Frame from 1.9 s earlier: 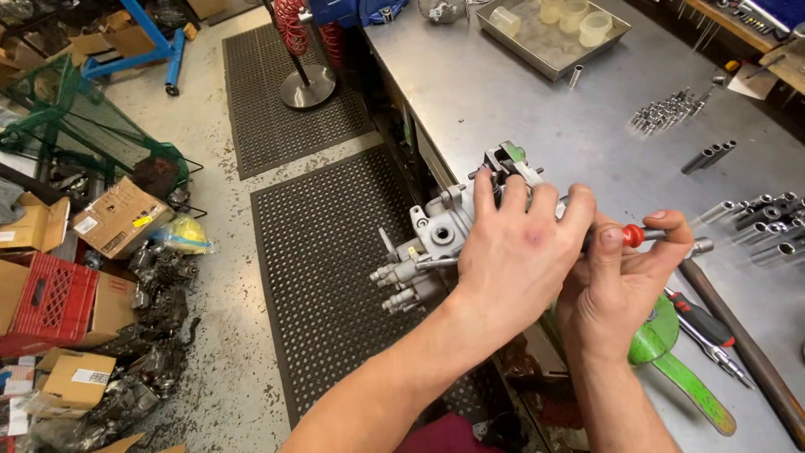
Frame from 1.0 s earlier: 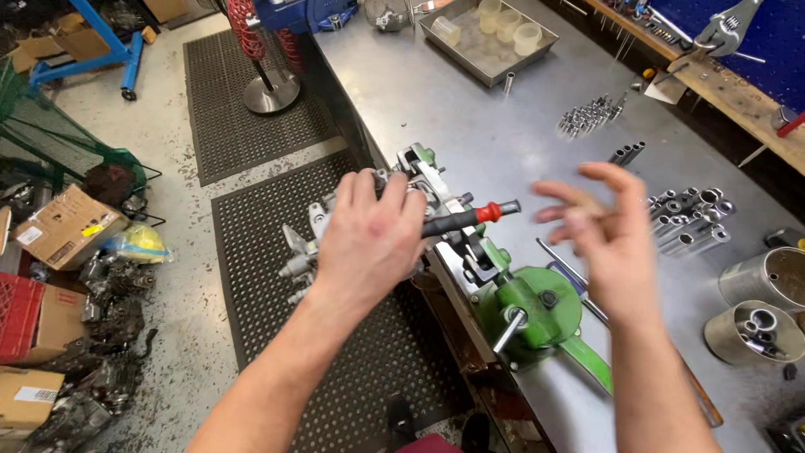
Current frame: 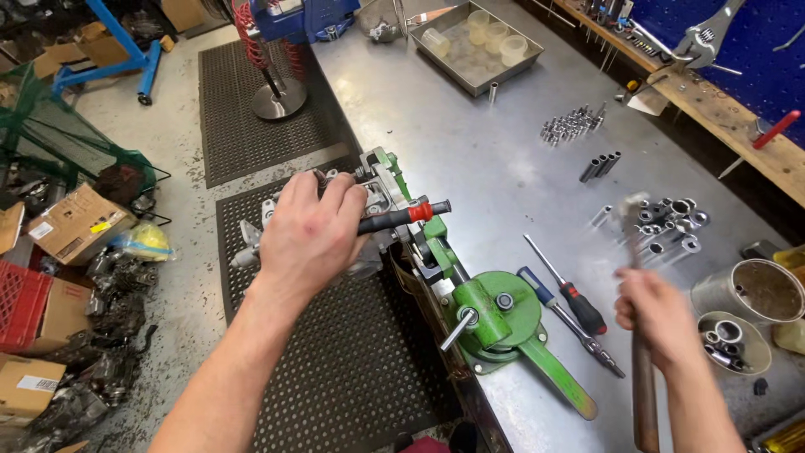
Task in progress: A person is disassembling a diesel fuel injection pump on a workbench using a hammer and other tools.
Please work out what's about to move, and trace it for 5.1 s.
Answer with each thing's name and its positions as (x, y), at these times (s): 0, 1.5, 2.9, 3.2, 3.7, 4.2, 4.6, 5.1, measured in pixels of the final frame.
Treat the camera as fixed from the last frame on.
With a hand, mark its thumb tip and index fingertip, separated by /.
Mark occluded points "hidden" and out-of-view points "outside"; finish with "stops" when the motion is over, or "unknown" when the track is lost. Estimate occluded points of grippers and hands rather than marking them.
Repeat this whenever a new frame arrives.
ball-peen hammer with wooden handle: (640, 308) (614, 351) (613, 341) (554, 354) (541, 358) (532, 349) (540, 347) (546, 348)
left hand: (398, 222)/(351, 197) (382, 227)/(352, 212) (384, 227)/(349, 211) (381, 223)/(349, 214) (385, 226)/(354, 205) (377, 214)/(353, 207) (383, 216)/(351, 207) (384, 215)/(353, 203)
right hand: (627, 283)/(615, 293) (587, 379)/(582, 361) (612, 339)/(595, 319) (574, 368)/(539, 356) (559, 371)/(522, 365) (558, 365)/(524, 360) (568, 376)/(532, 370) (569, 372)/(533, 364)

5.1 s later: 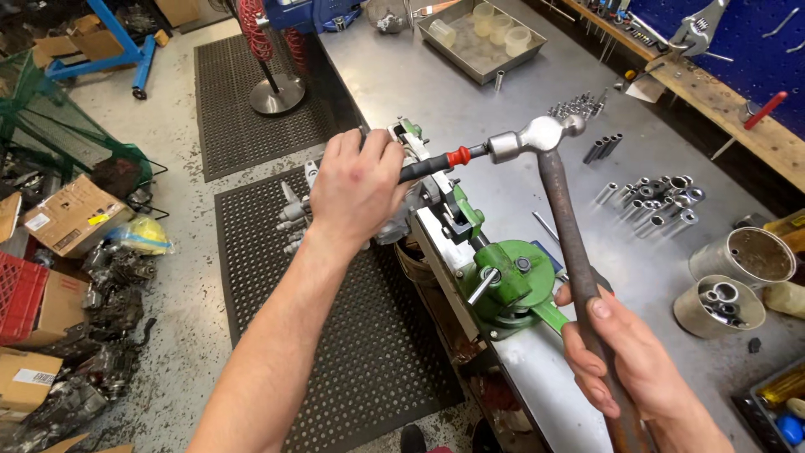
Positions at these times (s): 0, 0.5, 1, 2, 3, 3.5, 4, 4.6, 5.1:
pin punch with black and red grip: (413, 171) (411, 169) (409, 172) (408, 174) (406, 177) (464, 311) (484, 366) (472, 379) (495, 386)
ball-peen hammer with wooden handle: (580, 271) (585, 258) (562, 267) (561, 270) (605, 289) (578, 296) (558, 297) (549, 313) (574, 326)
left hand: (418, 171)/(391, 158) (413, 172)/(386, 164) (411, 171)/(386, 162) (407, 165)/(384, 164) (399, 177)/(379, 165) (466, 274)/(451, 268) (352, 281)/(325, 256) (296, 223)/(283, 210) (302, 220)/(287, 204)
right hand: (593, 305)/(558, 303) (633, 282)/(598, 277) (571, 305)/(538, 303) (574, 308)/(543, 307) (615, 332)/(584, 339) (585, 343)/(552, 336) (529, 386)/(529, 348) (518, 403)/(520, 362) (545, 409)/(546, 372)

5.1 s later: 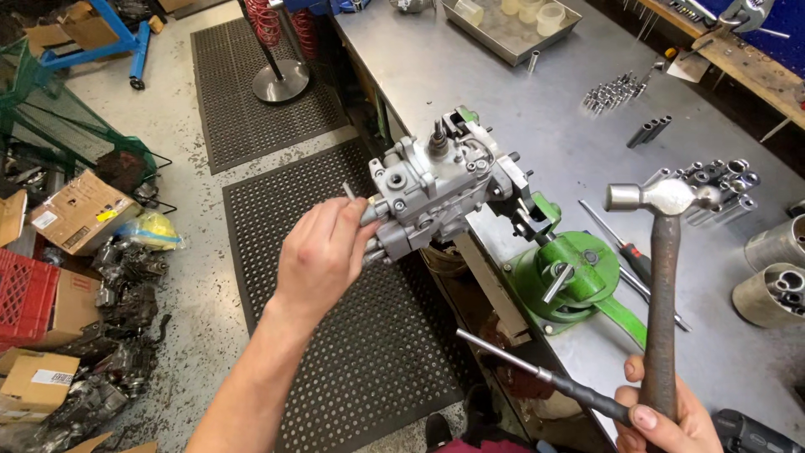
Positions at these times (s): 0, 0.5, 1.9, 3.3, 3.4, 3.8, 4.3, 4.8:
pin punch with black and red grip: (572, 389) (622, 340) (533, 289) (500, 226) (496, 224) (492, 210) (493, 206) (486, 198)
ball-peen hammer with wooden handle: (660, 325) (709, 266) (605, 205) (574, 137) (567, 131) (564, 114) (559, 106) (546, 96)
right hand: (635, 414)/(628, 373) (683, 357)/(677, 320) (588, 289)/(582, 266) (561, 224)/(552, 195) (556, 219)/(548, 186) (556, 203)/(550, 168) (552, 195)/(542, 161) (549, 184)/(537, 147)

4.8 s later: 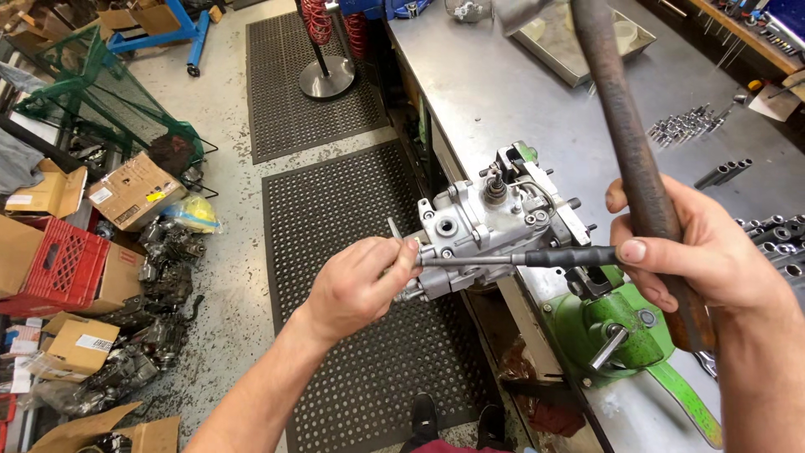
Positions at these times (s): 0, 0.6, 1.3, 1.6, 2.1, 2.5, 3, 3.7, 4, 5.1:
pin punch with black and red grip: (547, 258) (551, 257) (551, 248) (548, 246) (554, 241) (548, 235) (547, 230) (545, 223) (546, 233) (545, 233)
ball-peen hammer with wooden handle: (634, 157) (639, 154) (635, 138) (627, 135) (631, 131) (627, 130) (621, 115) (641, 105) (632, 116) (640, 123)
left hand: (419, 260)/(411, 246) (421, 272)/(415, 250) (424, 271)/(412, 246) (422, 271)/(409, 249) (555, 262)/(535, 191) (535, 252)/(531, 194) (552, 242)/(528, 193) (452, 267)/(440, 218) (415, 269)/(410, 249) (557, 244)/(525, 183)
right hand: (626, 256)/(614, 210) (630, 259)/(616, 210) (621, 239)/(611, 192) (620, 233)/(609, 190) (616, 227)/(605, 182) (616, 217)/(605, 173) (613, 212)/(602, 166) (614, 208)/(607, 161) (615, 208)/(607, 162) (614, 211)/(614, 167)

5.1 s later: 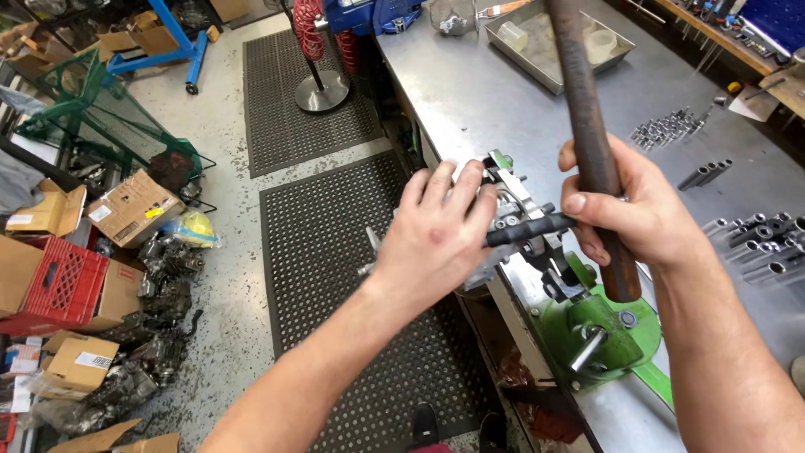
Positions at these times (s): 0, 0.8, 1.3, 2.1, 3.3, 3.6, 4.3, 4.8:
pin punch with black and red grip: (508, 234) (508, 234) (508, 229) (513, 229) (571, 262) (585, 320) (524, 266) (510, 256)
ball-peen hammer with wooden handle: (587, 126) (764, 306) outside (704, 304) (766, 270) (728, 236) (675, 201) (671, 160)
left hand: (520, 244)/(487, 186) (518, 251)/(490, 190) (523, 248)/(487, 190) (522, 241)/(487, 203) (486, 247)/(517, 223) (549, 274)/(544, 262) (489, 224)/(499, 215) (515, 247)/(490, 187)
right hand: (569, 210)/(568, 168) (775, 371)/(716, 372) outside/(779, 379) (717, 371)/(688, 386) (749, 333)/(708, 323) (722, 315)/(676, 303) (614, 234)/(640, 213) (607, 219)/(630, 202)

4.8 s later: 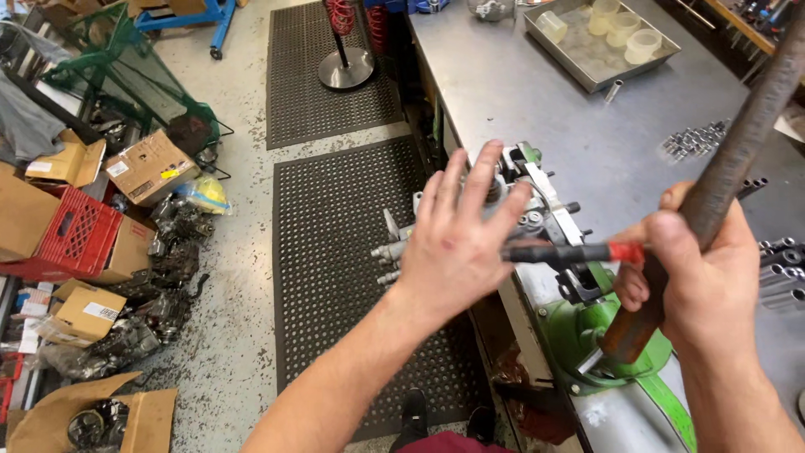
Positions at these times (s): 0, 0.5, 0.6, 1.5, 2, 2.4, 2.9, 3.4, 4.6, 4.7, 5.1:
pin punch with black and red grip: (536, 254) (528, 220) (527, 218) (527, 222) (526, 219) (522, 227) (530, 230) (547, 236) (533, 229) stops
ball-peen hammer with wooden handle: (727, 170) outside outside (775, 322) (726, 327) (716, 320) (710, 317) (751, 290) (701, 142) (701, 135) (732, 165)
left hand: (542, 245)/(525, 180) (498, 225)/(516, 186) (505, 227)/(515, 186) (524, 232)/(518, 193) (516, 236)/(519, 188) (528, 243)/(518, 190) (492, 231)/(521, 193) (506, 208)/(525, 187) (546, 242)/(512, 161) (536, 244)/(501, 151) (535, 228)/(501, 147)
right hand: (646, 226)/(674, 211) outside/(776, 296) outside/(772, 317) (776, 372)/(733, 383) (730, 370)/(699, 384) (720, 368)/(693, 383) (712, 374)/(682, 375) (737, 345)/(706, 347) (629, 206)/(657, 196) (630, 204)/(659, 196) (707, 218)/(687, 227)

